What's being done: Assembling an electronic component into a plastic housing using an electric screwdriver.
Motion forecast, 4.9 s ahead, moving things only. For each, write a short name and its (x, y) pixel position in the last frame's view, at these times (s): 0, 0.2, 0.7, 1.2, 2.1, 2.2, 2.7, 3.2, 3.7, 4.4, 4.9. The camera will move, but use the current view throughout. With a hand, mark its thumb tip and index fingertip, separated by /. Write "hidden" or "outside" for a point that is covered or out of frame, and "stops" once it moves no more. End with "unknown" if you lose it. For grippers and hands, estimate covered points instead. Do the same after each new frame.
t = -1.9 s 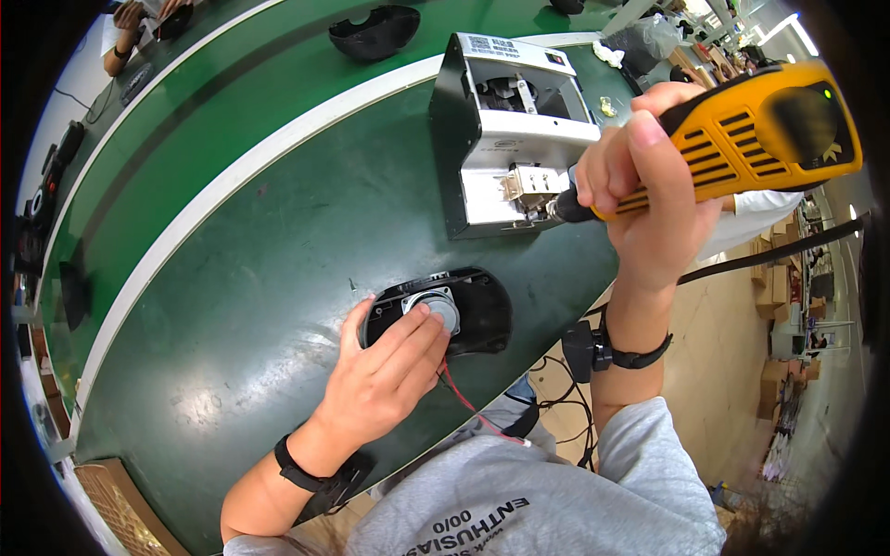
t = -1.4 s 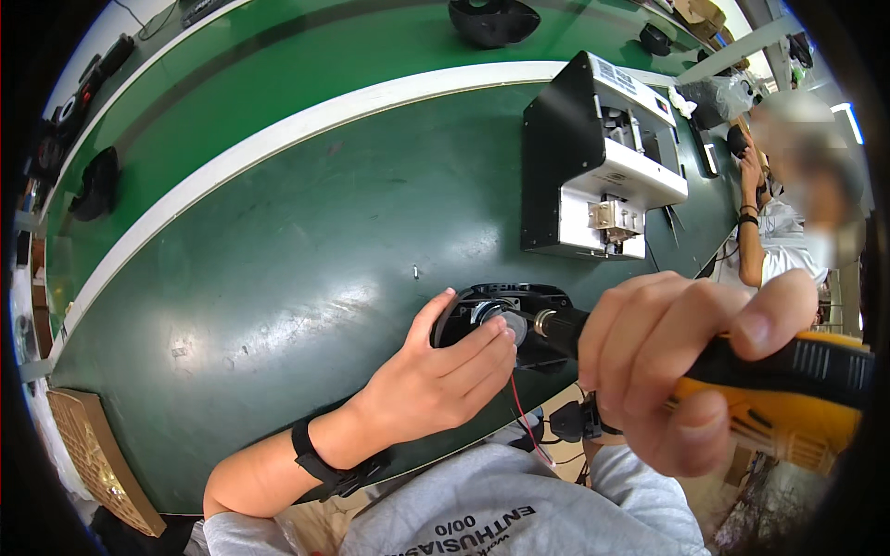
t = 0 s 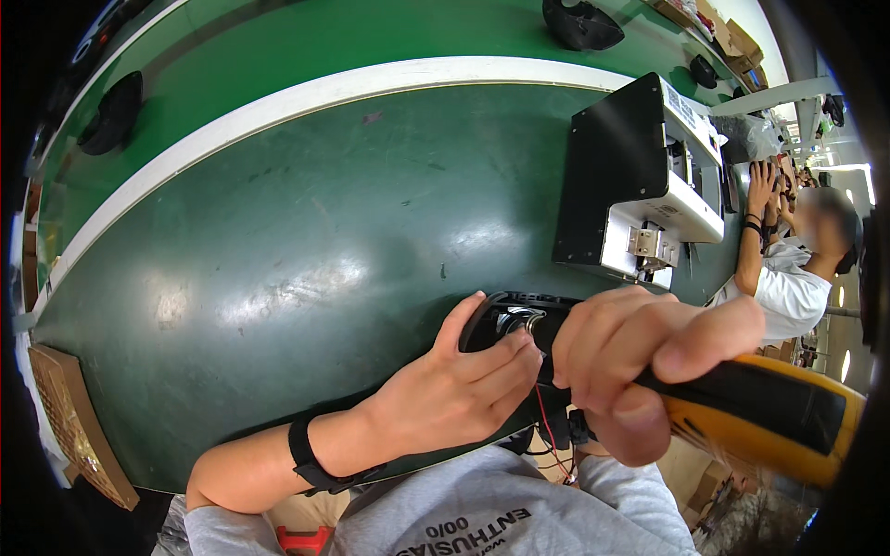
yellow electric screwdriver: (709, 389) (714, 391) (812, 348) (805, 333) (724, 419) (722, 420) (725, 423) (713, 432) (726, 440) (793, 235) (751, 194)
black plastic housing with speaker: (526, 341) (524, 341) (512, 318) (505, 318) (508, 320) (507, 321) (510, 319) (509, 319) (511, 318) (539, 166) outside
left hand: (501, 397)/(518, 371) (501, 395)/(518, 373) (489, 372)/(520, 351) (483, 369)/(511, 346) (490, 369)/(518, 352) (487, 369)/(517, 351) (491, 370)/(519, 349) (485, 373)/(518, 350) (490, 367)/(516, 351) (396, 185)/(394, 132) (344, 39)/outside
right hand: (590, 415)/(665, 357) (587, 408)/(666, 343) (818, 314)/(837, 272) (788, 308)/(803, 265) (672, 446)/(726, 388) (668, 447)/(724, 392) (674, 449)/(730, 394) (653, 452)/(715, 406) (627, 452)/(687, 405) (629, 257)/(635, 198) (555, 275)/(577, 200)

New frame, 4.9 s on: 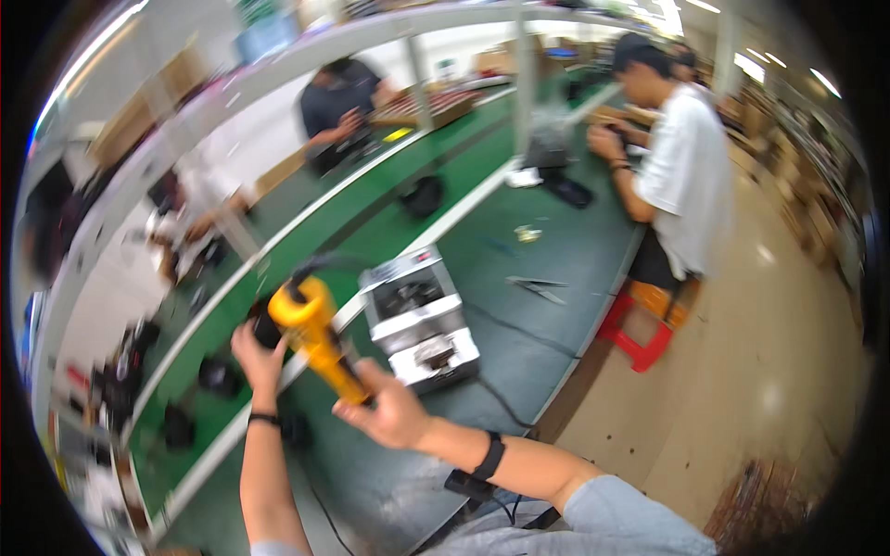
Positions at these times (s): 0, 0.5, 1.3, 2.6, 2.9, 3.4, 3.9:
yellow electric screwdriver: (320, 341) (392, 329) (336, 315) (367, 316) stops
black plastic housing with speaker: (270, 322) (326, 292) stops
black plastic housing with speaker: (178, 425) (177, 408) (181, 415) (422, 448) (422, 448) (423, 450) (431, 447)
left hand: (286, 337)/(258, 317) (187, 419)/(160, 426) (193, 432)/(167, 421) (436, 481)/(394, 424) (435, 482)/(396, 427) (435, 483)/(401, 430) (434, 481)/(416, 445)
right hand: (341, 404)/(348, 371) (374, 421)/(367, 383) (357, 392)/(374, 336) (421, 451)/(424, 431) (422, 450)/(424, 430) (420, 450)/(422, 429) (448, 412)/(445, 404)

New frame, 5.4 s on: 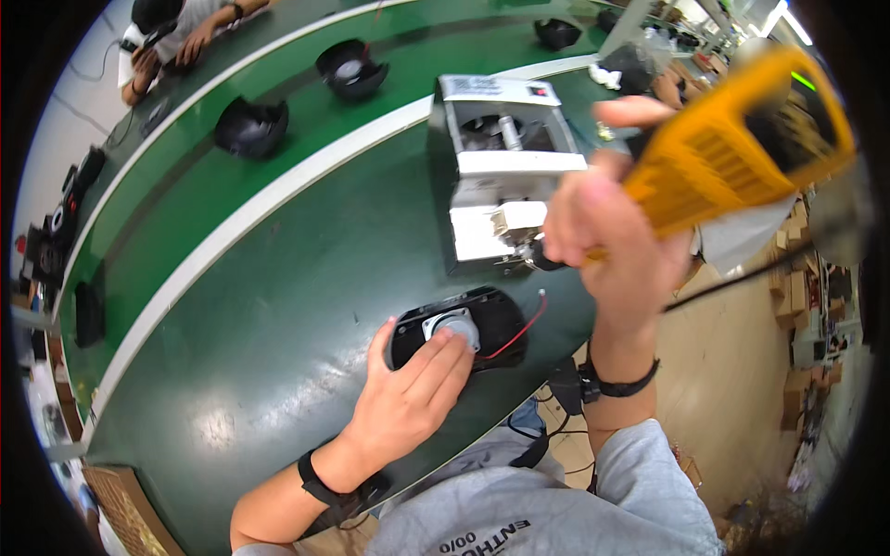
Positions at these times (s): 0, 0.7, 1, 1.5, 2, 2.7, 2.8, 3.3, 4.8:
yellow electric screwdriver: (695, 167) (426, 308) (438, 301) (468, 299) (480, 302) (478, 307) (455, 311) (734, 201) (591, 353)
left hand: (449, 383)/(465, 354) (467, 388)/(472, 362) (467, 390)/(473, 365) (465, 390)/(470, 364) (465, 389)/(471, 364) (466, 388)/(471, 362) (463, 390)/(468, 367) (456, 378)/(466, 354) (454, 388)/(467, 353)
right hand: (598, 168)/(607, 103) (409, 343)/(432, 220) (416, 339)/(448, 221) (423, 306)/(466, 201) (426, 314)/(476, 210) (431, 370)/(468, 277) (406, 361)/(437, 285) (675, 165)/(682, 93) (522, 377)/(582, 300)

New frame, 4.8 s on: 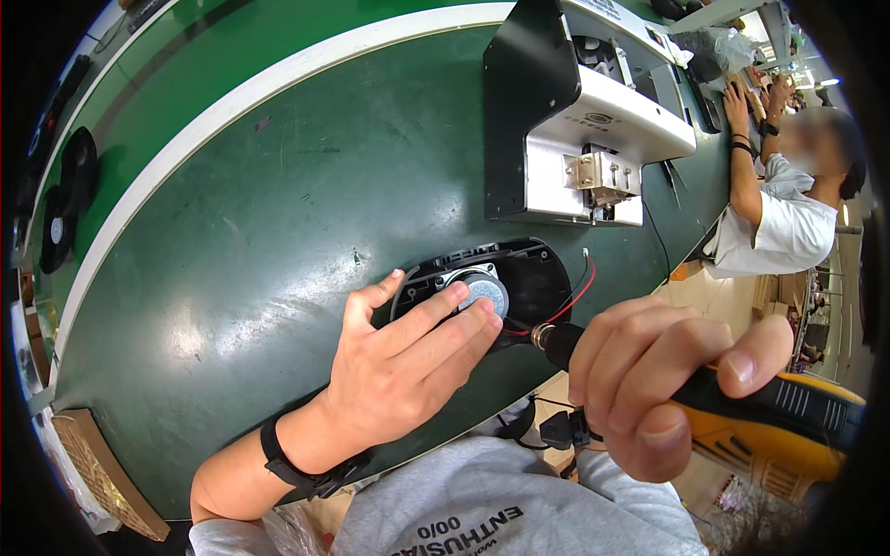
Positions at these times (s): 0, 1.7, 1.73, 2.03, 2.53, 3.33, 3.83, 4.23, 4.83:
yellow electric screwdriver: (709, 406) (810, 404) (821, 371) (832, 238) (732, 101) (803, 159) (756, 109) stops
black plastic housing with speaker: (481, 295) (463, 307) (449, 305) (239, 77) (201, 32) stops
black plastic housing with speaker: (57, 231) (57, 231) (57, 231) (57, 231) (57, 231) (53, 244) (366, 288) (415, 299) (455, 345)
left hand: (462, 359)/(491, 324) (451, 340)/(468, 301) (443, 339)/(459, 299) (263, 138)/(233, 84) unknown
right hand: (649, 442)/(742, 353) (736, 374)/(774, 222) (769, 354)/(794, 195) (632, 249)/(625, 145) (485, 248)/(473, 179) (575, 221)/(586, 132) (424, 344)/(448, 277) (447, 308)/(445, 267) (491, 316)/(510, 307)

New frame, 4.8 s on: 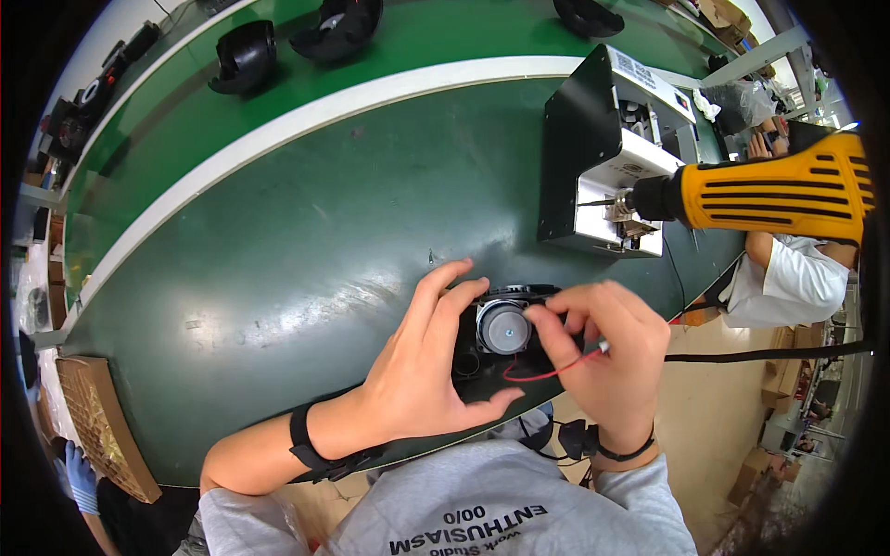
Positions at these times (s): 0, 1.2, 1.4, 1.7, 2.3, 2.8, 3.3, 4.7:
yellow electric screwdriver: (758, 195) (758, 195) (758, 195) (758, 195) (758, 195) (758, 195) (758, 195) (806, 230)
left hand: (504, 395)/(486, 281) (488, 386)/(507, 299) (487, 389)/(506, 299) (486, 387)/(507, 298) (483, 387)/(509, 299) (487, 387)/(507, 298) (475, 393)/(502, 337) (483, 378)/(507, 351)
right hand: (542, 315)/(559, 307) (516, 358)/(540, 331) (513, 357)/(539, 328) (510, 351)/(538, 328) (513, 353)/(541, 331) (512, 352)/(540, 330) (542, 358)/(546, 327) (807, 249)/(821, 168)

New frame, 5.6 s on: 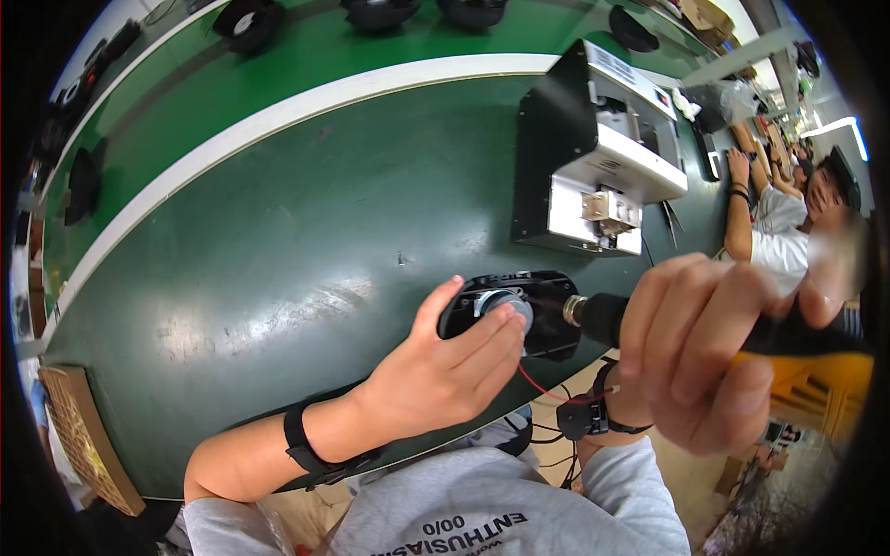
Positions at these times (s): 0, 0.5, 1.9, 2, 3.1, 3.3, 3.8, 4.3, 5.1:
yellow electric screwdriver: (737, 354) (610, 288) (614, 307) (617, 310) (613, 302) (612, 298) (601, 303) (608, 297) (797, 296)
left hand: (490, 360)/(505, 346) (498, 376)/(504, 347) (499, 365)/(503, 352) (499, 365)/(503, 352) (501, 368)/(506, 352) (501, 367)/(506, 351) (500, 377)/(508, 344) (498, 380)/(505, 351) (478, 360)/(503, 336)
right hand: (745, 403)/(812, 270) (594, 349)/(660, 235) (628, 352)/(682, 252) (635, 357)/(690, 258) (635, 348)/(685, 247) (630, 341)/(680, 250) (614, 362)/(673, 259) (581, 345)/(652, 265) (782, 265)/(804, 176)

